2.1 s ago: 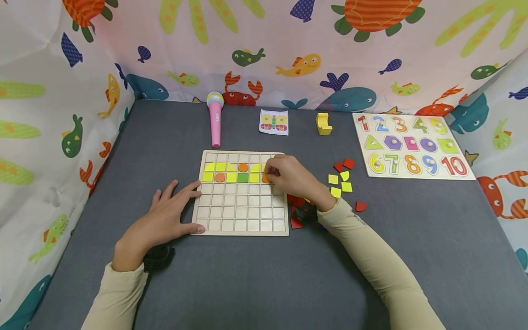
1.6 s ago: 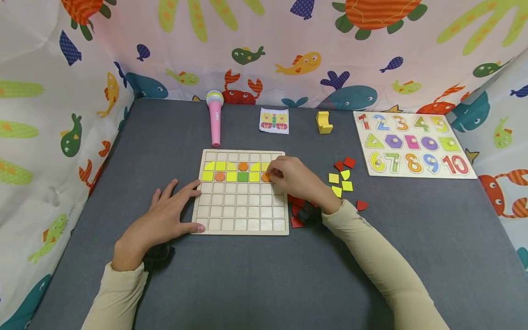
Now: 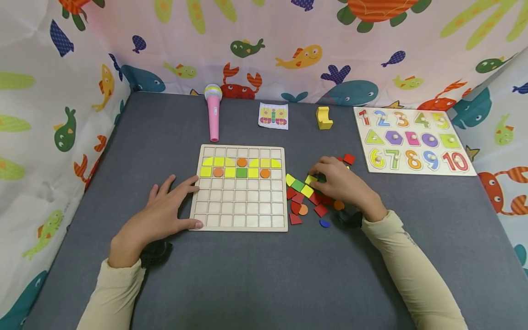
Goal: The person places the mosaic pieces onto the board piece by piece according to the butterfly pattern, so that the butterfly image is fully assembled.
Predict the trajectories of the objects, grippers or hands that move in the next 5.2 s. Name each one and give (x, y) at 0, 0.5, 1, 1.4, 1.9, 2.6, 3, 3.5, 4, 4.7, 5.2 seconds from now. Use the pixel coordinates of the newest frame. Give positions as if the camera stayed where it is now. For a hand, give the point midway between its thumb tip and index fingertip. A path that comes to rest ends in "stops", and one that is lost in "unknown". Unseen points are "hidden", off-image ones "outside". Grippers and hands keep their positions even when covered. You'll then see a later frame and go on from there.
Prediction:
yellow square tile: (310, 181) (308, 175) (291, 165) (277, 170) stops
yellow quarter-circle tile: (290, 180) (290, 180) (290, 180) (290, 180) hidden hidden hidden (290, 179) (291, 173) (278, 164) (235, 171)
right hand: (311, 181) (310, 175) (293, 164) (280, 168) (277, 172) (276, 174) (284, 179) (291, 181) (293, 176) (282, 164) (240, 168)

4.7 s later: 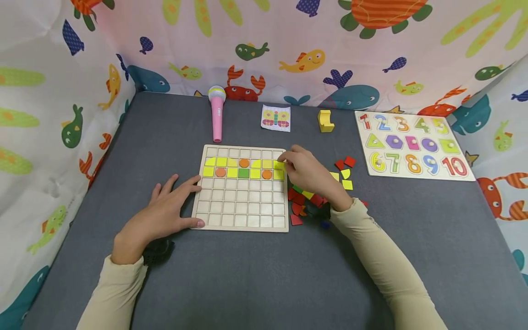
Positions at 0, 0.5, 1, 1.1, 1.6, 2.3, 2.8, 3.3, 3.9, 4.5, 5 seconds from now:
yellow quarter-circle tile: (280, 165) (238, 171) (208, 179) stops
yellow square tile: (308, 194) (308, 194) (308, 194) (308, 194) (308, 194) (308, 194) (308, 194) (308, 194) (307, 191) (312, 184) (282, 173)
right hand: (284, 165) (242, 168) (213, 177) (211, 177) (213, 179) (227, 179) (260, 173) (298, 176) (309, 191) (309, 184) (286, 170)

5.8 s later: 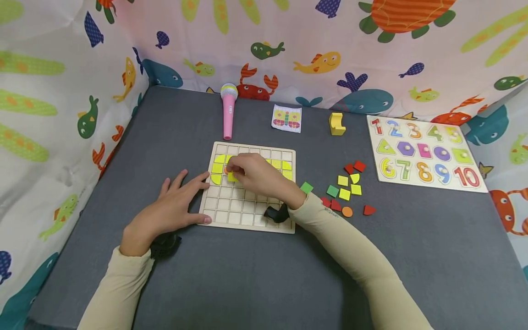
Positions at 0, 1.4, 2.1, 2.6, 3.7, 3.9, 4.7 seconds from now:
yellow square tile: (343, 181) (343, 181) (343, 181) hidden (345, 176) (339, 169) (274, 164)
right hand: (233, 173) (234, 181) (283, 180) (325, 177) (340, 176) (335, 169) (275, 162)

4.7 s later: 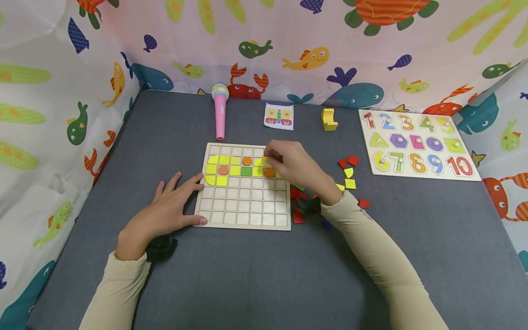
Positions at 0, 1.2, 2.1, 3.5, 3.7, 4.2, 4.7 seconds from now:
yellow square tile: (266, 162) (233, 181) stops
green square tile: (299, 187) (299, 187) hidden (300, 184) (303, 181) (306, 172) (288, 164)
right hand: (268, 160) (235, 179) (261, 178) (301, 186) (304, 183) (309, 170) (292, 162)

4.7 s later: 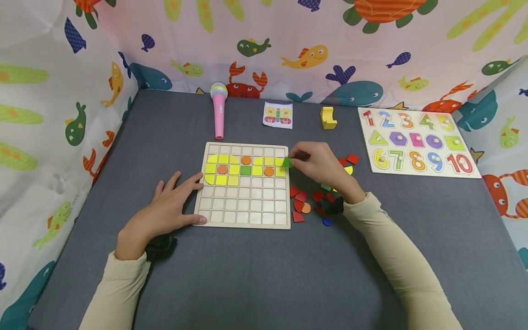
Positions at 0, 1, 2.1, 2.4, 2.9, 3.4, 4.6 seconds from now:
green square tile: (287, 163) (243, 180) stops
yellow square tile: (339, 187) (339, 187) (339, 187) (339, 187) (341, 187) (343, 187) (329, 176)
right hand: (291, 161) (246, 178) (265, 182) (285, 181) (324, 182) (340, 188) (333, 176)

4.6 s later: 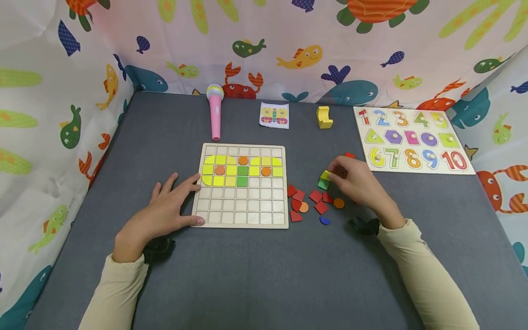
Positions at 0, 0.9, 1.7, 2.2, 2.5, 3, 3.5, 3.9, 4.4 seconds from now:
yellow square tile: (326, 175) (265, 176) (253, 182) stops
right hand: (330, 175) (269, 174) (256, 180) (258, 181) (266, 183) (300, 181) (344, 178) (351, 182) (354, 174)

